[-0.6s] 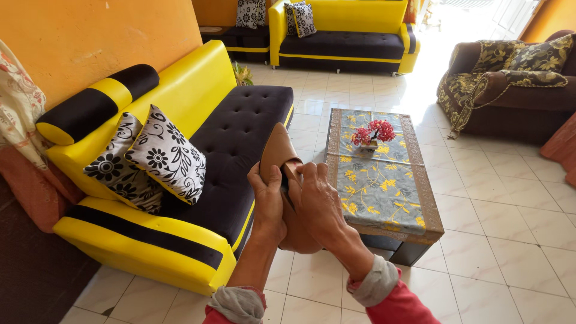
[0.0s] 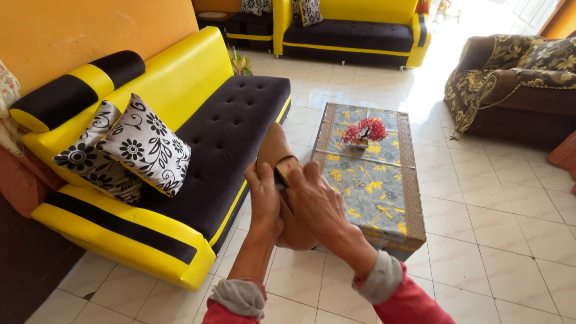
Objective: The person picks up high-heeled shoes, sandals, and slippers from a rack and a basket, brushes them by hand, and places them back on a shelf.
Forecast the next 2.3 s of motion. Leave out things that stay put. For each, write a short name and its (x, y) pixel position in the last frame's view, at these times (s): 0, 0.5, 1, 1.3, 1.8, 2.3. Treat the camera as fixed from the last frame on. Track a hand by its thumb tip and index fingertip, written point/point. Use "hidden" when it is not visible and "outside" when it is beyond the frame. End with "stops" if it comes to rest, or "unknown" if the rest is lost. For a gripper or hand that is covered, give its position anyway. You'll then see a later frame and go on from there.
tan pointed high-heeled shoe: (284, 184) (297, 215) (302, 225) (298, 240) (292, 265) (283, 247)
wooden shoe brush: (288, 172) (301, 167) (324, 169) (328, 166) (298, 229) (293, 254)
left hand: (262, 165)/(262, 160) (294, 205)/(275, 172) (299, 218)/(278, 186) (292, 238)/(274, 203) (290, 257)/(285, 218) (280, 234)/(289, 226)
right hand: (288, 192)/(293, 173) (309, 192)/(300, 166) (335, 197)/(340, 172) (336, 186)/(340, 162) (322, 243)/(317, 226) (317, 288)/(307, 268)

